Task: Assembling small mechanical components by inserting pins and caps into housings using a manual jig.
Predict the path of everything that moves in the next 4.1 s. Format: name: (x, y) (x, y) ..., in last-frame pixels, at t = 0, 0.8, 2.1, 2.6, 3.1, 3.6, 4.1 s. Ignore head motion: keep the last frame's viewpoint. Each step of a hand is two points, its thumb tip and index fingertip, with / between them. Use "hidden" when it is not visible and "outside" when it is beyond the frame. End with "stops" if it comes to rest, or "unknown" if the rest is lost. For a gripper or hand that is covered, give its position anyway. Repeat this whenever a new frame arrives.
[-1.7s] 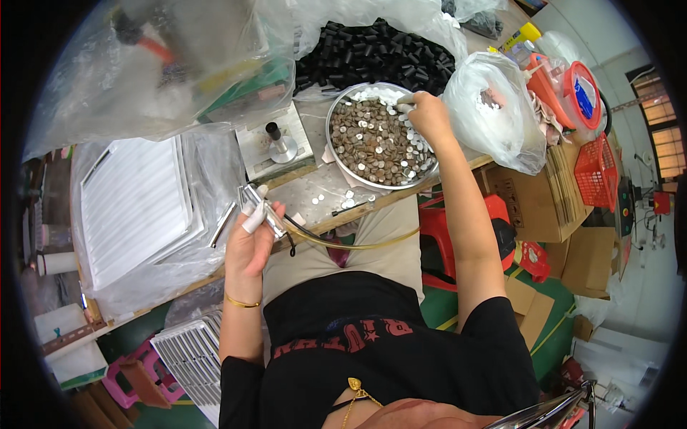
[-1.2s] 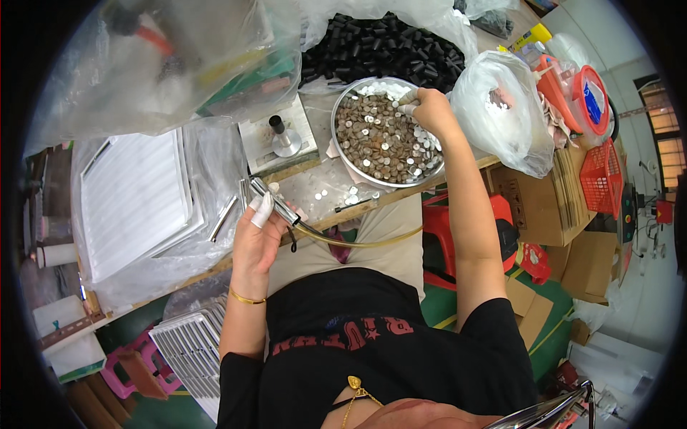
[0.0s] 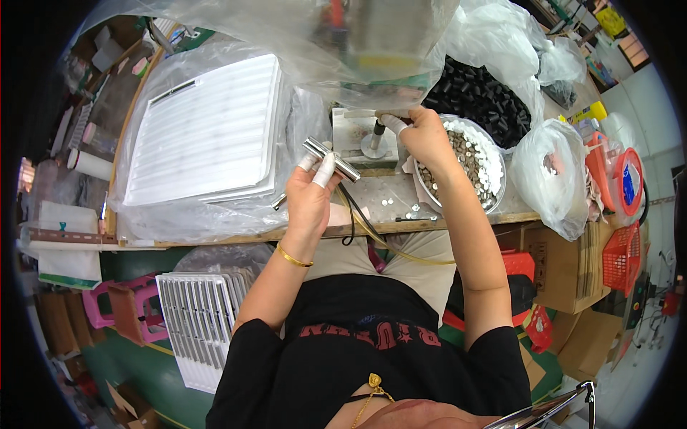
silver metal tube: (332, 160) (382, 154) (388, 128) (369, 124) (374, 119) (309, 186) (299, 203)
black plastic cap: hidden hidden hidden hidden (436, 101) (388, 118) (375, 130)
left hand: (328, 157)/(329, 146) (384, 163)/(382, 146) (386, 158)/(377, 140) (383, 138)/(359, 127) (391, 131)/(373, 115) (310, 193)/(301, 175) (299, 186)/(288, 166)
right hand: (383, 120)/(381, 114) (376, 185)/(385, 174) (372, 147)/(375, 127) (441, 114)/(443, 106) (430, 111)/(435, 99) (377, 130)/(380, 115) (490, 176)/(491, 173)

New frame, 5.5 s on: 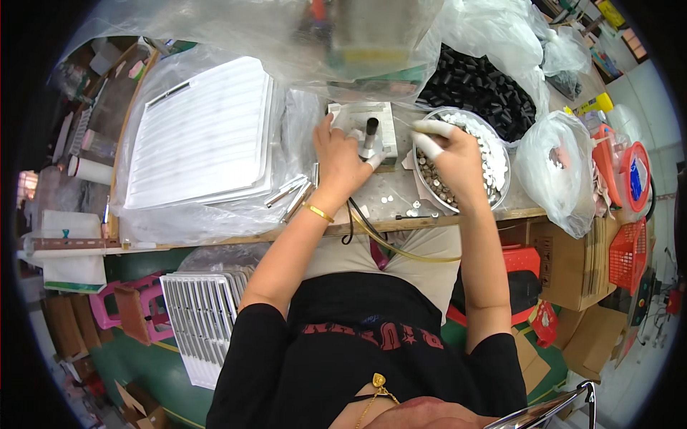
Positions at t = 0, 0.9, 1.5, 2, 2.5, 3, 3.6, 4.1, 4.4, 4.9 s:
silver metal tube: (178, 88) (178, 88) (178, 88) (189, 85) (171, 93) (379, 182) (402, 110) (371, 117) (368, 116) (367, 127)
silver metal tube: (156, 101) (156, 101) hidden hidden hidden (352, 184) (365, 156) (365, 152) (367, 133) (357, 149)
left hand: (379, 155)/(357, 142) (377, 164)/(355, 131) (164, 105)/(166, 98) (173, 99)/(180, 86) (173, 94)/(176, 87) (374, 200)/(379, 175) (378, 160)/(361, 141) (376, 156)/(356, 148) (377, 139)/(352, 133) (377, 148)/(352, 134)
right hand: (419, 137)/(418, 128) (386, 125)/(381, 109) (404, 200)/(403, 184) (407, 201)/(405, 189) (395, 201)/(392, 187) (377, 208)/(376, 183) (375, 126)/(387, 115) (366, 138)/(376, 121) (423, 115)/(428, 102) (468, 112)/(462, 100)

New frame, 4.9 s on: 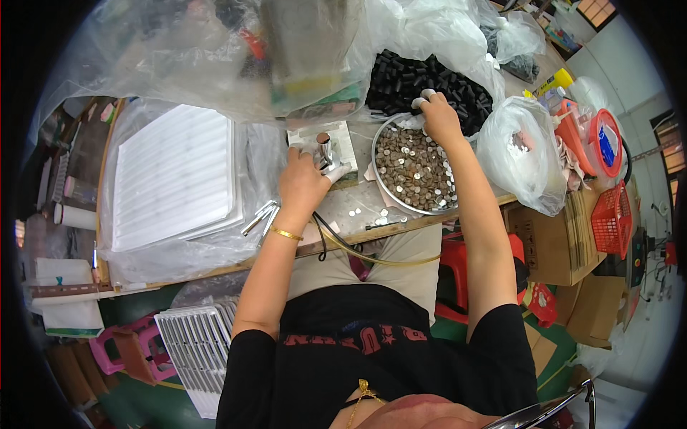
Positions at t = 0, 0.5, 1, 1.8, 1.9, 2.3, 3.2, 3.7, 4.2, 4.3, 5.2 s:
silver metal tube: (325, 147) (303, 178) (256, 194) (259, 218) stops
silver metal tube: (311, 168) (280, 209) (311, 211) (334, 213) (334, 214) (325, 212) (317, 166) (290, 177) (277, 179) (272, 182) (371, 129)
black plastic cap: hidden (357, 129) (326, 133) (323, 146) stops
left hand: (337, 166)/(313, 156) (314, 168)/(295, 150) (277, 187)/(263, 178) (308, 207)/(323, 197) (306, 206)/(322, 198) (303, 206)/(317, 199) (336, 170)/(317, 163) (315, 180)/(300, 170) (303, 177)/(305, 161) (300, 176)/(305, 161) (338, 149)/(327, 133)
right hand: (423, 115)/(415, 104) (361, 136)/(359, 122) (320, 144)/(323, 134) (453, 175)/(449, 169) (455, 177)/(448, 169) (442, 172)/(443, 166) (429, 166)/(429, 157) (331, 144)/(331, 135) (334, 145)/(334, 132) (337, 157)/(336, 141) (359, 139)/(362, 129)

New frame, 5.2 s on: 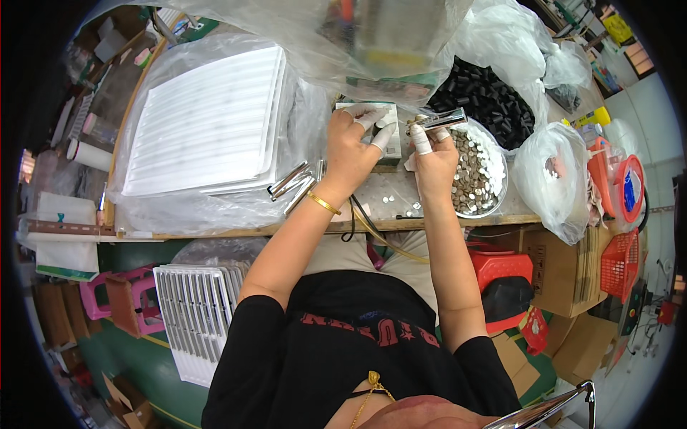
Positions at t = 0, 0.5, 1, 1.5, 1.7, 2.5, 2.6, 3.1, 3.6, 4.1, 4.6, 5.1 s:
silver metal tube: (441, 119) (405, 116) (378, 118) (376, 113) (396, 150) hidden hidden hidden hidden hidden hidden hidden
small bunch of silver tubes: hidden hidden hidden hidden hidden (300, 180) (293, 170) (264, 245) (185, 400) (192, 403) (193, 390) (193, 390)
left hand: (390, 132)/(383, 114) (381, 162)/(364, 137) (378, 144)/(364, 124) (392, 118)/(375, 103) (400, 144)/(392, 133) (288, 188)/(289, 178) (282, 181)/(280, 171) (282, 250)/(267, 231) (201, 374)/(195, 369) (213, 369)/(196, 373) (192, 355)/(184, 357) (335, 185)/(333, 176)
right hand: (412, 128)/(415, 119) (385, 127)/(394, 116) (376, 139)/(389, 114) (381, 140)/(388, 121) (374, 136)/(382, 119) (376, 183)/(377, 168) (380, 182)/(381, 167) (395, 171)/(394, 161) (393, 163)/(393, 155) (394, 162)/(393, 155) (405, 164)/(405, 154) (397, 168)/(399, 156)

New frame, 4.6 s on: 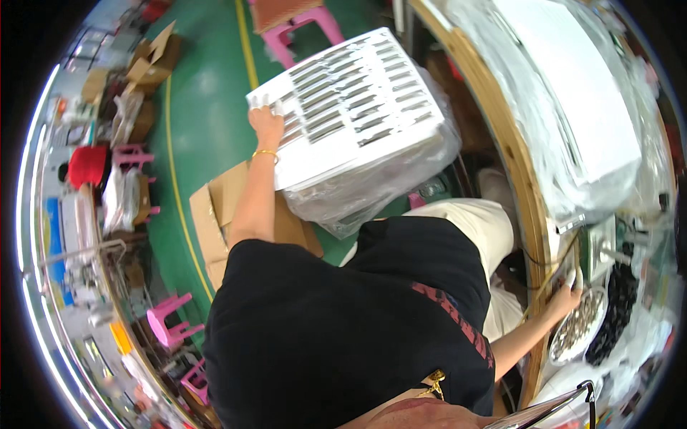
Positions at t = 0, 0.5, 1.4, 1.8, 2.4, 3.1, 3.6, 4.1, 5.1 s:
silver metal tube: (571, 223) (574, 210) (268, 107) hidden hidden hidden hidden hidden hidden
white grooved plastic tray: (574, 86) (574, 86) (574, 86) (574, 86) (573, 66) (624, 88) (637, 93) hidden hidden
large bunch of silver tubes: hidden hidden hidden hidden hidden hidden hidden (574, 135) (593, 241)
left hand: (276, 104)/(266, 95) (561, 223)/(566, 218) (255, 123)/(260, 115) (322, 74)/(315, 58) (517, 19)/(515, 20) (603, 80)/(600, 77) (579, 129)/(596, 122) (564, 120)/(589, 136) (582, 251)/(588, 234)
right hand: (571, 269)/(574, 264) (572, 266)/(578, 263) (574, 262)/(579, 257) (565, 261)/(571, 256) (563, 262)/(568, 258) (557, 264)/(562, 260) (557, 266)/(562, 262) (606, 281)/(608, 278) (611, 255)/(613, 253)

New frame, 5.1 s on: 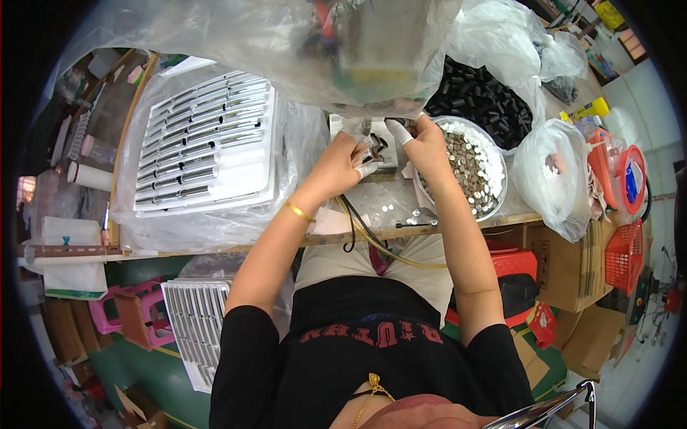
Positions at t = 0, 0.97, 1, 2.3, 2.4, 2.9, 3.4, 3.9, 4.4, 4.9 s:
large bunch of silver tubes: (368, 148) (302, 194) (300, 197) (317, 170) (308, 161) (322, 141) (313, 143) (318, 137) (330, 142) (356, 134)
black plastic cap: (399, 121) (370, 136) (370, 136) (370, 136) (370, 136) (370, 136) (370, 136) (370, 136) hidden hidden
left hand: (374, 169)/(359, 153) (327, 200)/(318, 187) (322, 201)/(314, 189) (326, 163)/(324, 157) (317, 152)/(312, 146) (329, 130)/(321, 123) (328, 135)/(317, 130) (338, 134)/(330, 131) (348, 142)/(339, 127) (368, 138)/(367, 125)
right hand: (389, 125)/(391, 115) (474, 143)/(474, 140) (478, 146)/(478, 142) (387, 132)/(386, 123) (378, 126)/(375, 119) (375, 128)/(372, 120) (363, 156)/(369, 142) (356, 162)/(361, 148) (356, 164)/(357, 152) (365, 157)/(366, 146)

